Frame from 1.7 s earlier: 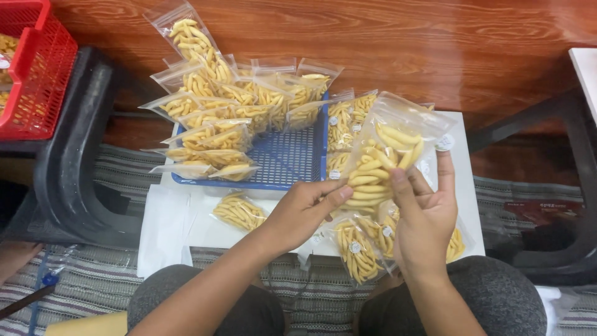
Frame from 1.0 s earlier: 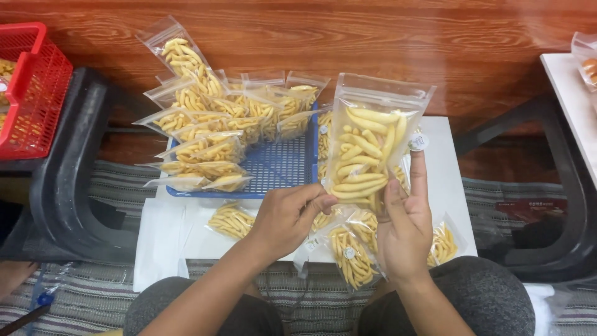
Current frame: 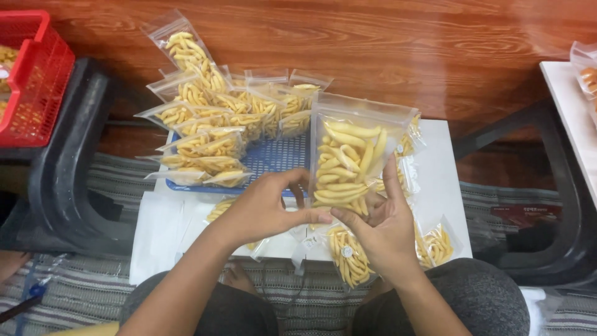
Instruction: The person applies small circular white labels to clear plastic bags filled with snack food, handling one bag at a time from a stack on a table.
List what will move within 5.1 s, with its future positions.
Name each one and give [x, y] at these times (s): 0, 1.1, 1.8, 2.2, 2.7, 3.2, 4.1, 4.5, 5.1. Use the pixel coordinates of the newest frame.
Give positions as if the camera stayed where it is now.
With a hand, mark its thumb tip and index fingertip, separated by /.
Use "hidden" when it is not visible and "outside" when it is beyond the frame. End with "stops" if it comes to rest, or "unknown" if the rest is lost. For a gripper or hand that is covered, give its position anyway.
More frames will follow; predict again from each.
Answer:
clear zip bag of yellow snack sticks: [353, 159] [340, 177] [388, 177] [367, 179] [343, 182] [341, 182] [348, 178] stops
small round white label: hidden [383, 162] hidden hidden [406, 151] [392, 157] [417, 163] [357, 197] [360, 193]
left hand: [332, 217]/[324, 197] [324, 180]/[332, 168] [359, 222]/[334, 164] [367, 222]/[346, 169] [337, 195]/[344, 189] [314, 176]/[324, 207] [342, 200]/[347, 177] [318, 182]/[338, 164] [320, 183]/[339, 166]
right hand: [336, 211]/[394, 154] [347, 198]/[380, 163] [409, 182]/[410, 150] [399, 195]/[376, 189] [366, 194]/[411, 161] [367, 191]/[393, 161] [369, 196]/[417, 163] [363, 202]/[354, 201] [363, 203]/[363, 192]

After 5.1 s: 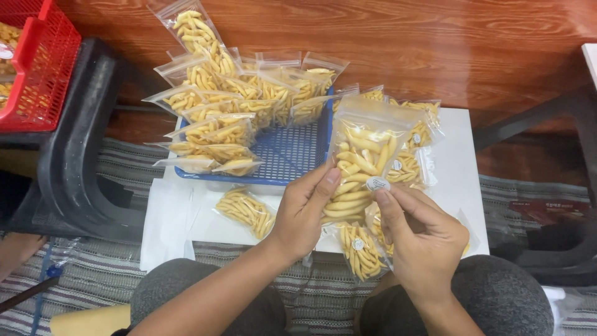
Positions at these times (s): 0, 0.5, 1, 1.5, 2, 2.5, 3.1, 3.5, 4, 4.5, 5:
clear zip bag of yellow snack sticks: [362, 166] [361, 166] [358, 163] [361, 159] [357, 156] [353, 153] [354, 156] [359, 160] [363, 167] [360, 172] [353, 173]
small round white label: [378, 184] [372, 196] [360, 184] [365, 182] [361, 180] [357, 176] [359, 181] [361, 184] [361, 187] [359, 189] [347, 188]
left hand: [336, 172]/[355, 154] [336, 175]/[353, 155] [334, 174]/[344, 145] [349, 183]/[335, 143] [342, 182]/[329, 143] [343, 178]/[323, 139] [343, 181]/[326, 141] [344, 184]/[330, 146] [350, 182]/[343, 141] [355, 192]/[338, 141] [354, 187]/[343, 151]
right hand: [380, 195]/[381, 183] [380, 198]/[376, 201] [366, 194]/[362, 184] [365, 191]/[362, 188] [362, 190]/[361, 179] [359, 194]/[370, 169] [363, 186]/[364, 188] [362, 191]/[367, 195] [363, 185]/[376, 141] [375, 186]/[386, 148] [370, 184]/[372, 155]

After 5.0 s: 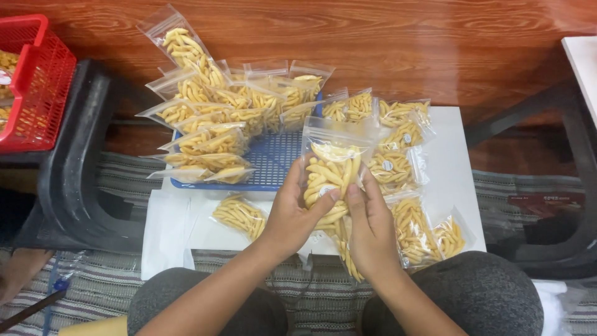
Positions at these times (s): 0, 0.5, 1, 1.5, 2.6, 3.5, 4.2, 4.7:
clear zip bag of yellow snack sticks: [332, 177] [341, 171] [390, 140] [345, 121] [335, 114] stops
small round white label: [326, 191] [327, 185] [396, 158] [343, 130] [332, 129] stops
clear zip bag of yellow snack sticks: [404, 111] [404, 111] [404, 111] [404, 111] [404, 111] [414, 110] [414, 113] [429, 94]
clear zip bag of yellow snack sticks: [401, 138] [401, 138] [401, 138] [401, 138] [403, 132] [392, 128] stops
left hand: [337, 190]/[326, 155] [314, 161]/[325, 172] [301, 150]/[315, 150] [327, 174]/[330, 170] [349, 209]/[348, 206] [352, 214]/[349, 208] [348, 212]/[346, 205] [343, 207]/[343, 200]
right hand: [353, 186]/[356, 158] [327, 195]/[351, 170] [398, 159]/[395, 154] [344, 136]/[363, 133] [404, 137]/[445, 129] [416, 132]/[418, 116] [402, 121]/[443, 120] [425, 102]/[445, 95]

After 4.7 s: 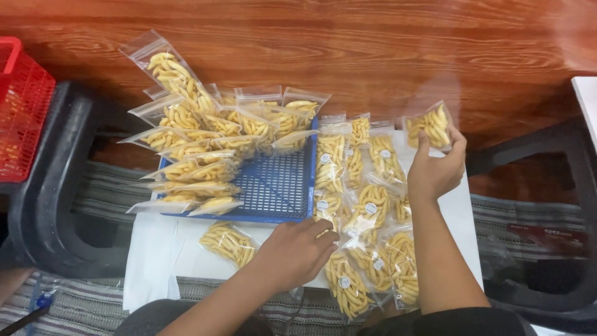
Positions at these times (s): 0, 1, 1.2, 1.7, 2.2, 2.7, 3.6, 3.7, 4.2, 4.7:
clear zip bag of yellow snack sticks: [428, 128] [327, 198] [320, 213] [317, 223] [333, 235] [326, 227] [337, 246] [335, 247] [328, 247] [324, 248]
left hand: [334, 247]/[335, 238] [277, 186]/[288, 189] [309, 218]/[311, 206] [303, 227]/[314, 209] [330, 253]/[332, 210] [311, 225]/[325, 215] [317, 229]/[288, 259] [311, 223]/[293, 260] [332, 251]/[335, 231] [335, 242]/[339, 229]
right hand: [425, 134]/[445, 129] [350, 229]/[351, 233] [326, 255]/[311, 262] [353, 244]/[349, 214] [328, 271]/[319, 247] [357, 241]/[342, 225] [339, 257]/[345, 219] [344, 260]/[342, 225] [352, 256]/[339, 224] [353, 252]/[341, 223]

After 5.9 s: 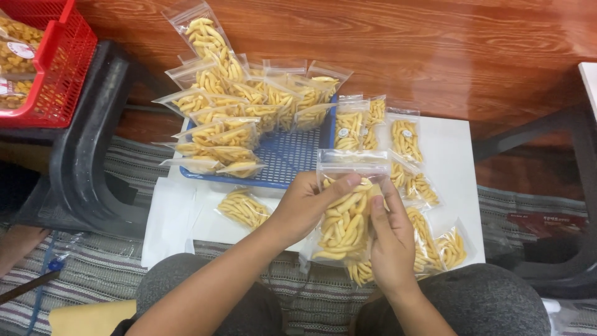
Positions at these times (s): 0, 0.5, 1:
clear zip bag of yellow snack sticks: [349, 210] [342, 186] [378, 184]
left hand: [355, 180]/[363, 194] [341, 164]/[341, 172] [363, 221]/[369, 167]
right hand: [378, 200]/[377, 173] [328, 219]/[345, 179] [390, 186]/[379, 171]

